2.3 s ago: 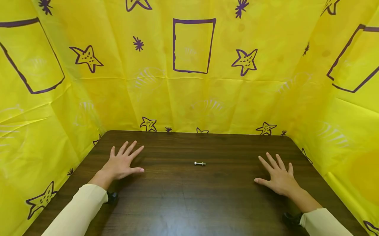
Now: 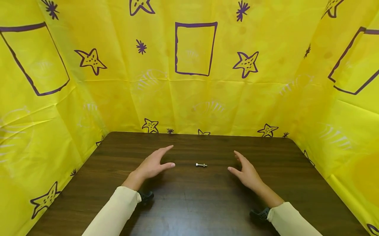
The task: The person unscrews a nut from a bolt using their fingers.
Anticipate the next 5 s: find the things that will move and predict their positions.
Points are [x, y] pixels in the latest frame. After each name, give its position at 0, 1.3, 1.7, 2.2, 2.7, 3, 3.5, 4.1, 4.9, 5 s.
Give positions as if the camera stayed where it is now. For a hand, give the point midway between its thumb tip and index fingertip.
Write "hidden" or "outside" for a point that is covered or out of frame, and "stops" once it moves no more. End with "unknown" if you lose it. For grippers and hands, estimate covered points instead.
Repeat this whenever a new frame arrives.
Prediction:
silver metal bolt: [201, 165] [201, 165] [201, 165] [201, 165] [201, 166] [201, 163] [203, 158] [204, 157] [205, 160] [206, 160]
small silver nut: [204, 166] [204, 166] [204, 166] [204, 166] [204, 166] [205, 163] [207, 158] [209, 156] [209, 160] [210, 160]
left hand: [171, 156] [192, 164] [195, 165] [197, 166] [197, 167] [197, 164] [199, 159] [201, 158] [201, 161] [202, 162]
right hand: [230, 160] [208, 162] [204, 164] [204, 167] [203, 167] [204, 165] [206, 159] [208, 157] [210, 161] [210, 162]

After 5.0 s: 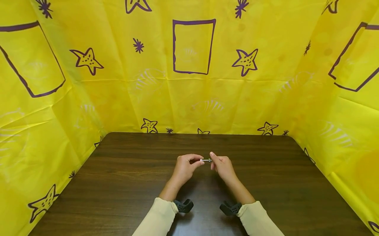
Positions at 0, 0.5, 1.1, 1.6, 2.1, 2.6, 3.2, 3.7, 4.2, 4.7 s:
right hand: [210, 162] [207, 164] [204, 161] [203, 158] [207, 162] [206, 163] [205, 163] [203, 161] stops

